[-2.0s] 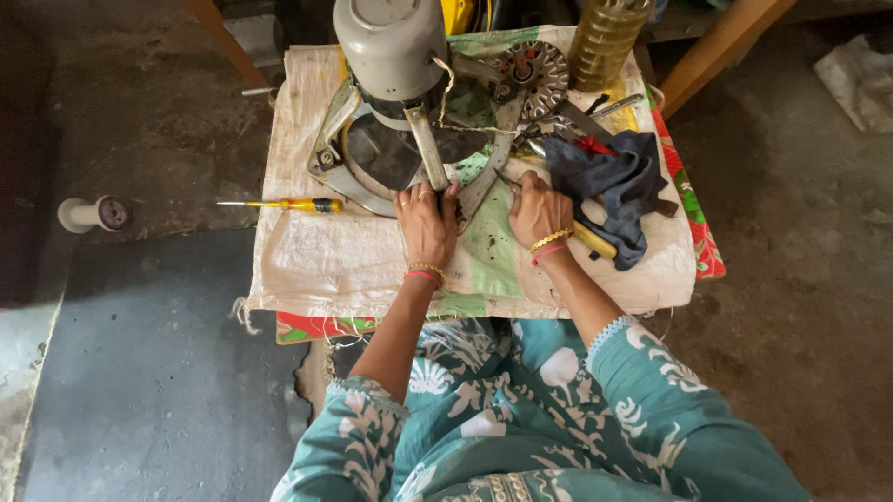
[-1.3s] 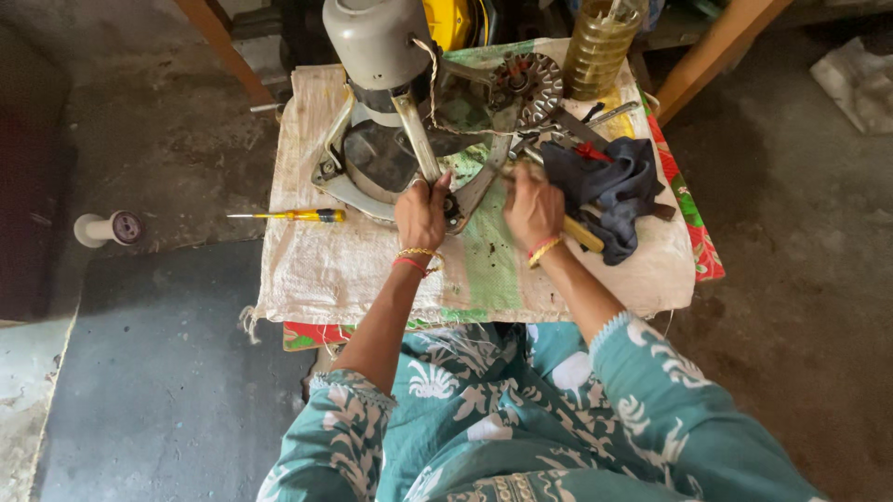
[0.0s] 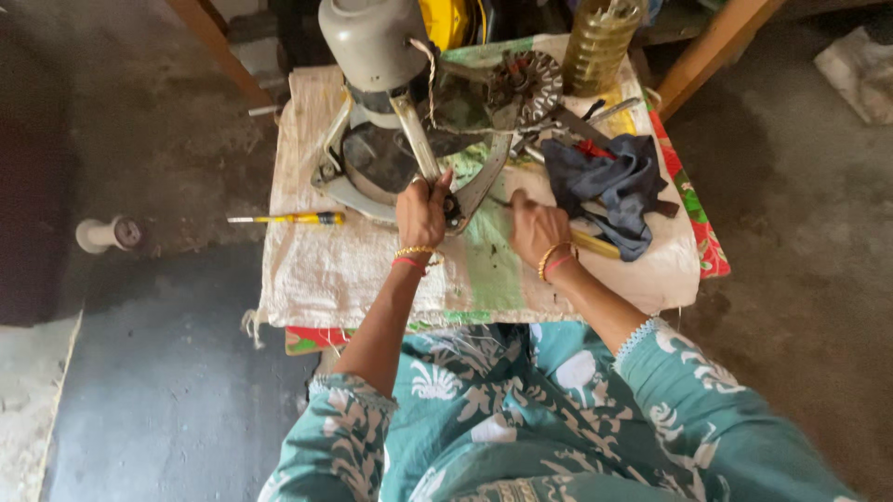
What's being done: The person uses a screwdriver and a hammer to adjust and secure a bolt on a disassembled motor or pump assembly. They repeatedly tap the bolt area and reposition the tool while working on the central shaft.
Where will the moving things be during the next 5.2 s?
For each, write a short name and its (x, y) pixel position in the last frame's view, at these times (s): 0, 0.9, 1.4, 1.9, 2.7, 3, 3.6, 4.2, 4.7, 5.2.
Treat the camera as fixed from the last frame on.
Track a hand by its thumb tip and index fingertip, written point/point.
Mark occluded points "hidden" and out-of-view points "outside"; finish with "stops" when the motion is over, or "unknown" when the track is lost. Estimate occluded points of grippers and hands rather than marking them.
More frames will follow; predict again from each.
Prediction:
knife with yellow handle: (554, 226) (535, 233) (537, 207) (539, 199) (541, 187) (543, 180) (544, 222) (536, 243) (490, 224) (448, 247)
left hand: (450, 168)/(435, 191) (397, 193)/(384, 178) (448, 237)/(409, 180) (448, 237)/(410, 180) (448, 237)/(413, 183) (449, 236)/(414, 184) (448, 235)/(413, 183) (450, 236)/(415, 184) (442, 219)/(413, 199) (444, 214)/(457, 216)
right hand: (520, 200)/(524, 194) (491, 213)/(492, 213) (488, 206)/(485, 200) (495, 198)/(490, 197) (496, 200)/(479, 196) (504, 191)/(486, 188) (495, 219)/(485, 204) (490, 247)/(482, 235) (469, 203)/(469, 198) (467, 191)/(469, 191)

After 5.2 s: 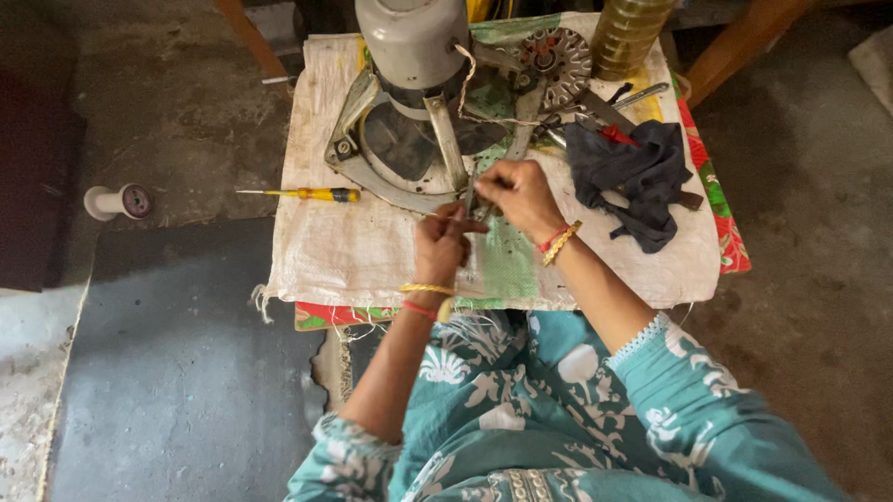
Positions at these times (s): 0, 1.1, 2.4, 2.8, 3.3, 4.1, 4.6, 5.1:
knife with yellow handle: (459, 240) (390, 254) (397, 255) (401, 256) (385, 248) (410, 268) (415, 264) (459, 252)
left hand: (457, 206)/(470, 210) (424, 231)/(427, 223) (418, 244)/(434, 229) (425, 235)/(443, 213) (409, 231)/(425, 213) (441, 246)/(460, 230) (445, 242)/(463, 225) (491, 220)/(483, 210)
right hand: (481, 184)/(483, 184) (499, 182)/(508, 179) (498, 182)/(507, 177) (499, 182)/(507, 177) (500, 181)/(507, 176) (501, 181)/(509, 176) (500, 179)/(509, 173) (530, 164)/(526, 174)

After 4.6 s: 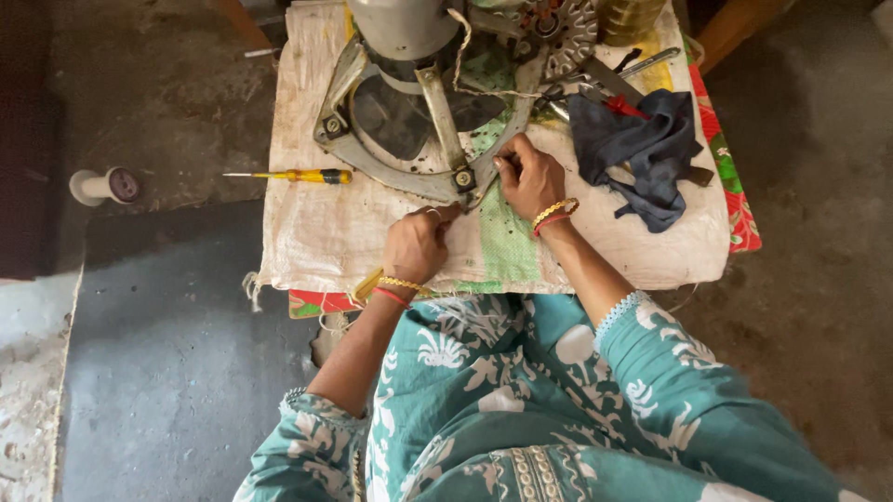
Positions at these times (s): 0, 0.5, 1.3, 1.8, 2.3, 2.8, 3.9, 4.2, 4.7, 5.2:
knife with yellow handle: (410, 250) (456, 237) (490, 236) (491, 232) (491, 228) (543, 194) (537, 220) (538, 204) (544, 178) (543, 205)
left hand: (442, 227)/(460, 208) (489, 203)/(480, 192) (515, 207)/(507, 194) (513, 203)/(505, 187) (500, 193)/(501, 179) (491, 190)/(484, 162) (480, 202)/(445, 154) (480, 201)/(447, 162) (483, 202)/(442, 151) (482, 202)/(442, 150)
right hand: (499, 160)/(507, 153) (530, 144)/(526, 154) (533, 144)/(534, 148) (541, 140)/(535, 155) (531, 151)/(529, 156) (543, 178)/(534, 145) (523, 208)/(512, 187) (540, 197)/(526, 176) (543, 198)/(530, 171) (544, 205)/(530, 185)

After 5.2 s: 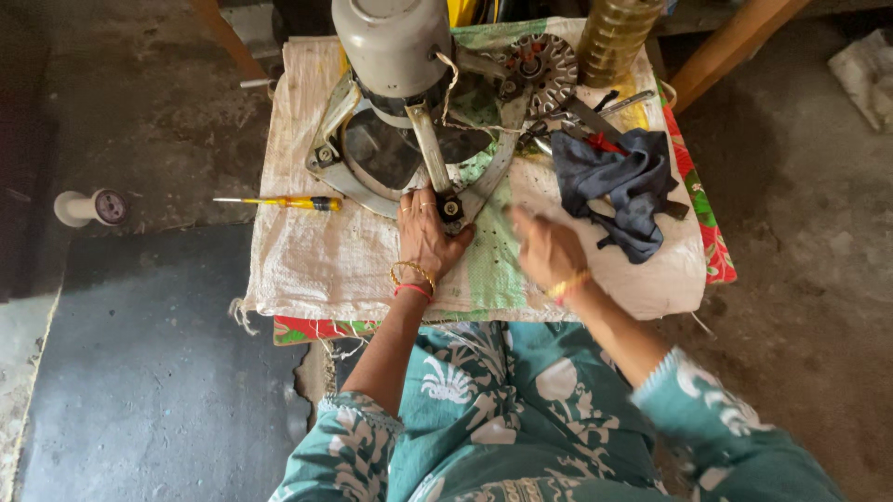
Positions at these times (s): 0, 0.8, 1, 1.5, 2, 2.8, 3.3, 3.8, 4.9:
knife with yellow handle: (530, 231) (525, 234) (528, 228) (549, 207) (554, 181) (544, 149) (560, 176) (557, 169) (564, 162)
left hand: (471, 229)/(432, 179) (472, 227)/(437, 187) (472, 228)/(441, 190) (471, 228)/(437, 186) (472, 228)/(437, 187) (472, 228)/(438, 189) (472, 228)/(439, 189) (471, 230)/(443, 199) (471, 231)/(442, 200)
right hand: (532, 231)/(518, 212) (527, 235)/(515, 212) (527, 231)/(514, 210) (536, 213)/(528, 199) (551, 194)/(531, 168) (538, 152)/(524, 142) (554, 178)/(542, 157) (552, 175)/(543, 161) (556, 169)/(541, 144)

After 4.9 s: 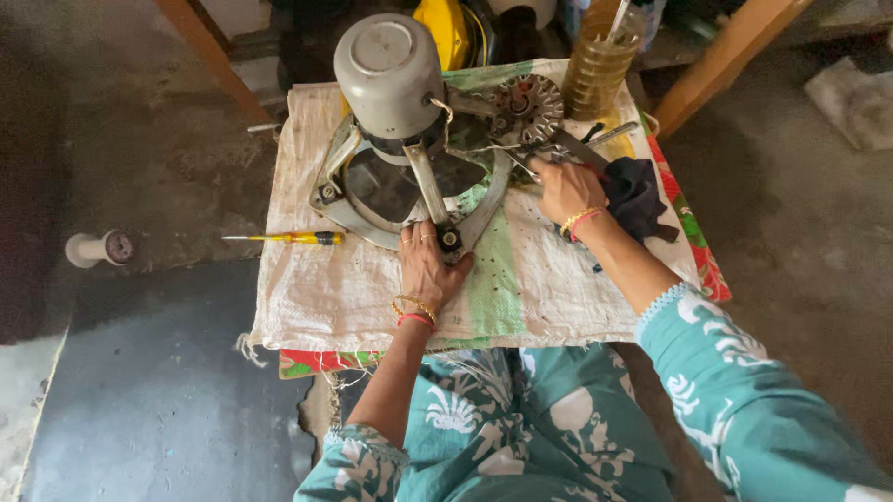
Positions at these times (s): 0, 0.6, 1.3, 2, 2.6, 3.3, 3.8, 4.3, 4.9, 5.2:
knife with yellow handle: (555, 190) (552, 200) (546, 197) (556, 194) (560, 196) (551, 216) (550, 198) (550, 215) (532, 236) (521, 248)
left hand: (469, 258)/(440, 229) (470, 256)/(440, 226) (470, 257)/(438, 225) (470, 257)/(438, 230) (468, 257)/(437, 227) (469, 255)/(437, 224) (468, 256)/(439, 227) (469, 254)/(439, 224) (393, 232)/(378, 206) (402, 231)/(392, 202)
right hand: (548, 196)/(533, 174) (549, 201)/(534, 181) (537, 190)/(529, 177) (549, 189)/(544, 178) (548, 198)/(542, 185) (545, 218)/(536, 191) (539, 201)/(535, 191) (543, 209)/(537, 196) (518, 251)/(522, 240) (521, 258)/(510, 244)

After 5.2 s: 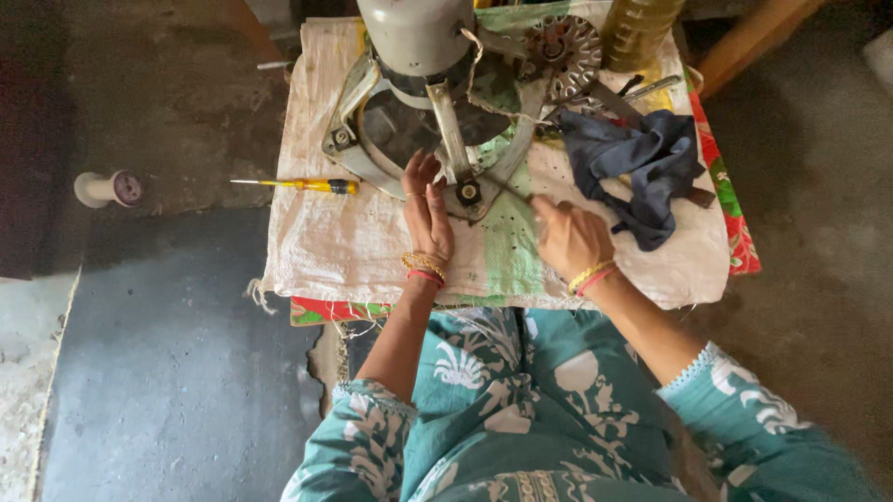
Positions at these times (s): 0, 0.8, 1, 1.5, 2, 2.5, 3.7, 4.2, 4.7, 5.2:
knife with yellow handle: (548, 213) (464, 243) (416, 253) (392, 242) (402, 242) (421, 236) (401, 213) (376, 225) (426, 252) (477, 242)
left hand: (425, 189)/(415, 157) (464, 218)/(465, 239) (425, 249)/(421, 229) (398, 238)/(403, 190) (403, 232)/(413, 186) (421, 233)/(428, 186) (429, 200)/(428, 210) (406, 205)/(399, 219) (429, 253)/(448, 213) (470, 229)/(463, 217)
right hand: (547, 223)/(536, 209) (487, 252)/(489, 247) (532, 186)/(541, 184) (537, 186)/(550, 180) (537, 184)/(551, 181) (538, 184)/(551, 181) (538, 185)/(550, 184) (539, 185)/(551, 183) (541, 180)/(553, 177) (510, 237)/(506, 229)

